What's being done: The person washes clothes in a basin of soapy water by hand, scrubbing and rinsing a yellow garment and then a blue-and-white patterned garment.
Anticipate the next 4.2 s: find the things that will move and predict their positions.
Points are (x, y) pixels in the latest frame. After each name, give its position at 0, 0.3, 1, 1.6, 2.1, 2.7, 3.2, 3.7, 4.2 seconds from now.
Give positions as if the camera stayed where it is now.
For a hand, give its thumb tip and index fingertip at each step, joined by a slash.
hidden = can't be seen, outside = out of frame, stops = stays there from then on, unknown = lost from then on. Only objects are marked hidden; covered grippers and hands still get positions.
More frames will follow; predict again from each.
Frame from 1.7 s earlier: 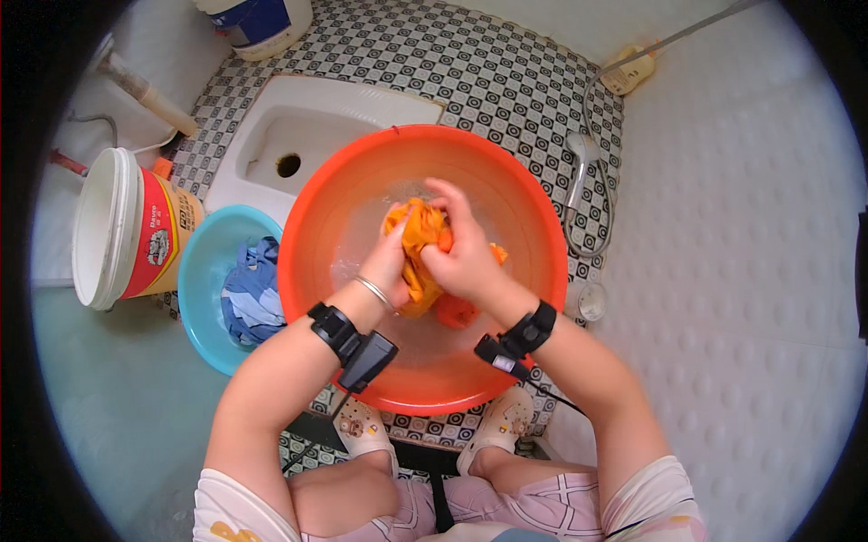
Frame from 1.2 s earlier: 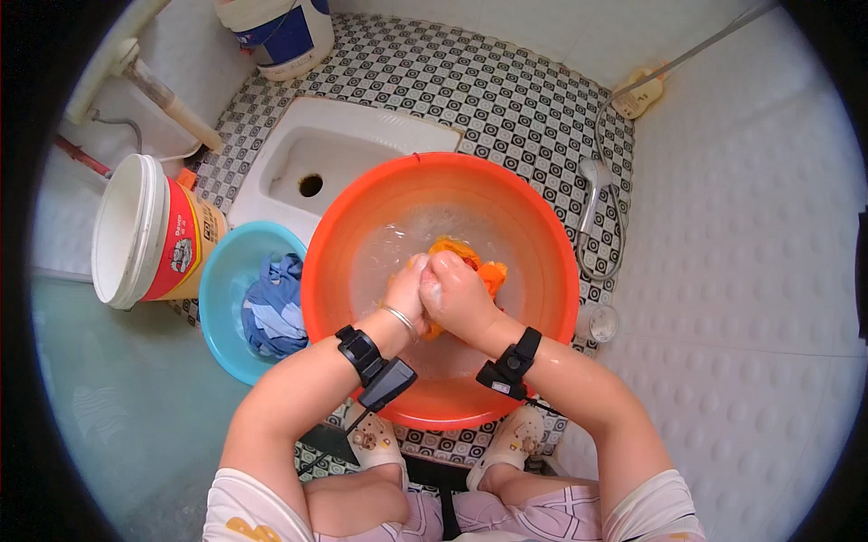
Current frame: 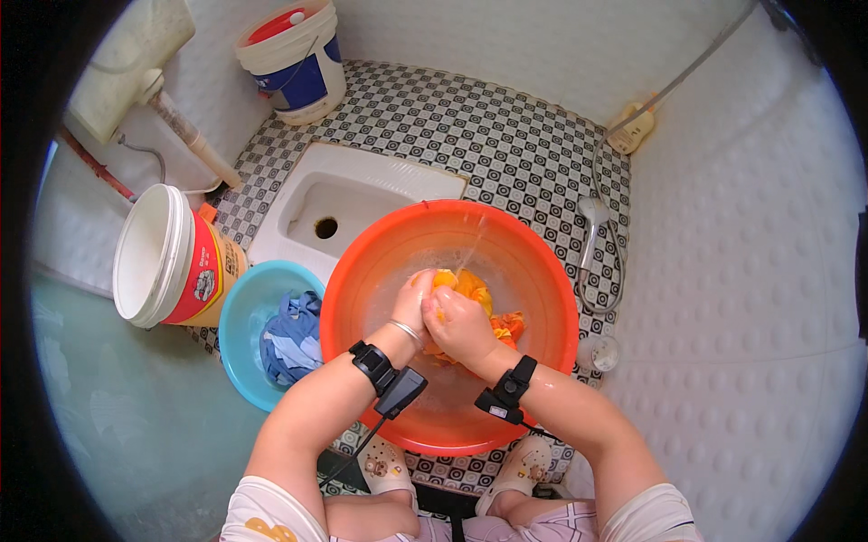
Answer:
yellow-orange garment: (468, 305) (452, 337) (484, 293) (470, 304) (474, 275) (437, 328) (442, 323) (440, 332) (436, 340)
left hand: (430, 268)/(440, 269) (438, 277)/(448, 281) (458, 293)/(459, 278) (423, 275)/(439, 279) (405, 247)/(405, 225) (389, 353)/(396, 316) (402, 343)/(393, 335) (407, 334)/(410, 303) (422, 369)/(424, 339)
right hand: (422, 306)/(434, 306) (442, 289)/(450, 288) (518, 241)/(524, 221) (426, 306)/(434, 306) (514, 230)/(534, 217) (503, 322)/(508, 294) (517, 324)/(521, 303) (481, 362)/(488, 342) (487, 324)/(492, 305)

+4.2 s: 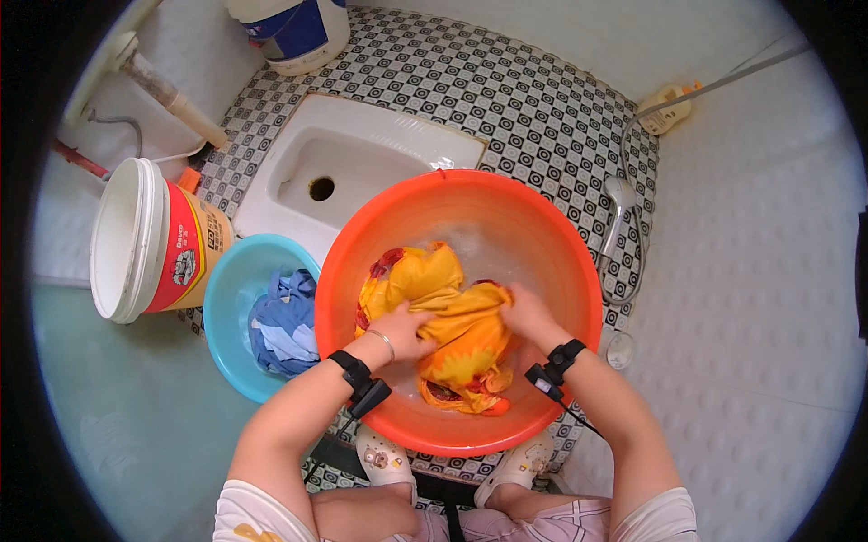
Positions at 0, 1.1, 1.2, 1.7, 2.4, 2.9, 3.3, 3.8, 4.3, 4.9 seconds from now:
yellow-orange garment: (442, 322) (464, 296) (460, 297) (440, 313) (459, 314) (461, 304) (453, 308) (448, 334) (453, 312) (449, 314)
left hand: (427, 355)/(429, 320) (434, 313)/(414, 285) (443, 326)/(423, 290) (419, 281)/(395, 270) (430, 267)/(432, 259) (410, 297)/(389, 292) (388, 289)/(378, 286) (391, 264)/(426, 269) (413, 264)/(407, 261) (447, 379)/(462, 359)
right hand: (498, 307)/(504, 285) (493, 294)/(515, 267) (487, 301)/(507, 271) (467, 294)/(489, 268) (494, 289)/(500, 277) (477, 272)/(486, 254) (499, 257)/(511, 238) (405, 304)/(410, 288) (483, 264)/(500, 253) (517, 284)/(527, 278)

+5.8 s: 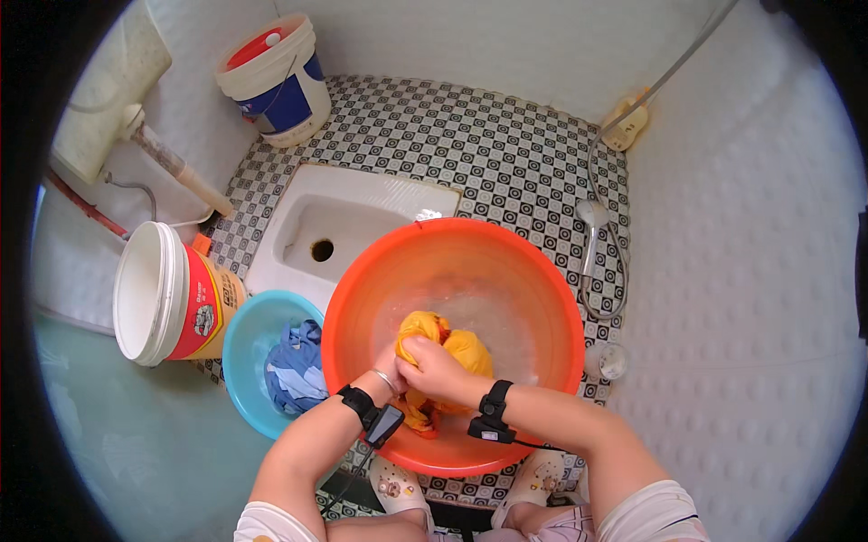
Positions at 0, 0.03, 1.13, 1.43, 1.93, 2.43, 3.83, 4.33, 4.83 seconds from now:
yellow-orange garment: (442, 355) (444, 354) (443, 376) (440, 383) (453, 350) (442, 369) (449, 366) (459, 385) (472, 380)
left hand: (409, 324)/(433, 332) (413, 323)/(437, 331) (423, 342)/(419, 345) (415, 328)/(428, 332) (424, 325)/(414, 323) (445, 420)/(442, 365) (432, 339)/(430, 348) (453, 424)/(449, 367) (449, 403)/(450, 379)
right hand: (403, 360)/(407, 352) (406, 359)/(409, 352) (448, 361)/(449, 328) (419, 364)/(425, 340) (490, 309)/(501, 300) (467, 428)/(442, 382) (441, 360)/(445, 343) (470, 424)/(467, 368) (469, 399)/(471, 373)

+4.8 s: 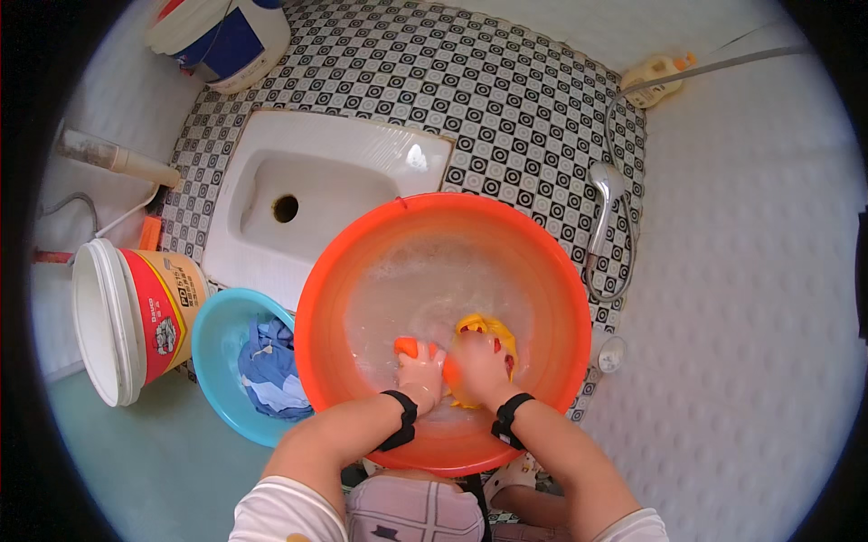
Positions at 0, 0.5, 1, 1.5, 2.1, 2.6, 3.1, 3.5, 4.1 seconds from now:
yellow-orange garment: (461, 358) (438, 311) (427, 363) (439, 422) (446, 364) (443, 346) (442, 346) (449, 317) (436, 351)
left hand: (437, 384)/(437, 356) (419, 324)/(411, 302) (411, 383)/(408, 332) (427, 447)/(424, 397) (420, 376)/(410, 355) (433, 367)/(425, 329) (422, 358)/(426, 332) (416, 338)/(407, 307) (363, 347)/(367, 329)
right hand: (458, 380)/(460, 350) (449, 335)/(469, 310) (444, 402)/(442, 346) (452, 440)/(448, 405) (455, 376)/(462, 355) (432, 380)/(443, 341) (443, 366)/(447, 346) (472, 324)/(473, 304) (454, 391)/(465, 372)

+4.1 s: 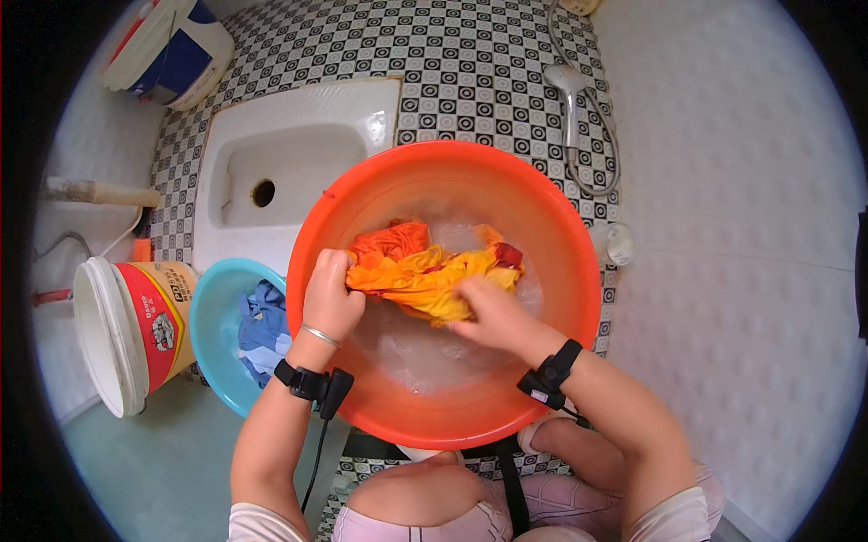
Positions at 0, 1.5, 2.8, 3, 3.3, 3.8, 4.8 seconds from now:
yellow-orange garment: (427, 274) (430, 301) (433, 297) (415, 270) (429, 256) (445, 300) (430, 258)
left hand: (351, 287)/(351, 265) (429, 306)/(421, 271) (420, 316)/(421, 280) (388, 263)/(385, 255) (349, 276)/(350, 260) (436, 343)/(432, 298) (362, 280)/(356, 261)
right hand: (457, 315)/(466, 291) (436, 304)/(435, 271) (445, 305)/(436, 272) (458, 269)/(461, 228) (509, 264)/(513, 246) (469, 336)/(450, 300) (491, 255)/(484, 243)

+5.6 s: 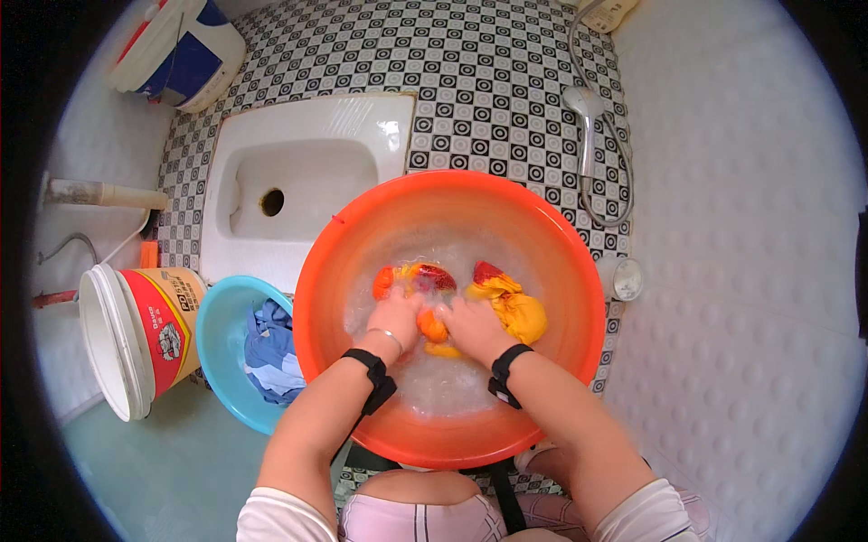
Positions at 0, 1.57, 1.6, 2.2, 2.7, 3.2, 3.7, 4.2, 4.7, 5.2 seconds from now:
yellow-orange garment: (454, 306) (422, 325) (421, 323) (453, 304) (442, 259) (467, 245) (436, 284) (432, 286) (432, 284) (446, 297)
left hand: (413, 320)/(419, 306) (404, 290)/(413, 293) (405, 293)/(408, 293) (413, 328)/(395, 279) (463, 324)/(418, 250) (418, 239)/(406, 216) (406, 273)/(400, 245) (402, 271)/(413, 255) (393, 267)/(417, 258) (434, 331)/(406, 241)
right hand: (449, 321)/(443, 316) (431, 333)/(426, 317) (436, 322)/(437, 300) (448, 353)/(446, 322) (464, 269)/(438, 212) (542, 210)/(528, 197) (482, 264)/(430, 274) (482, 264)/(440, 266) (481, 265)/(448, 263) (492, 259)/(457, 260)

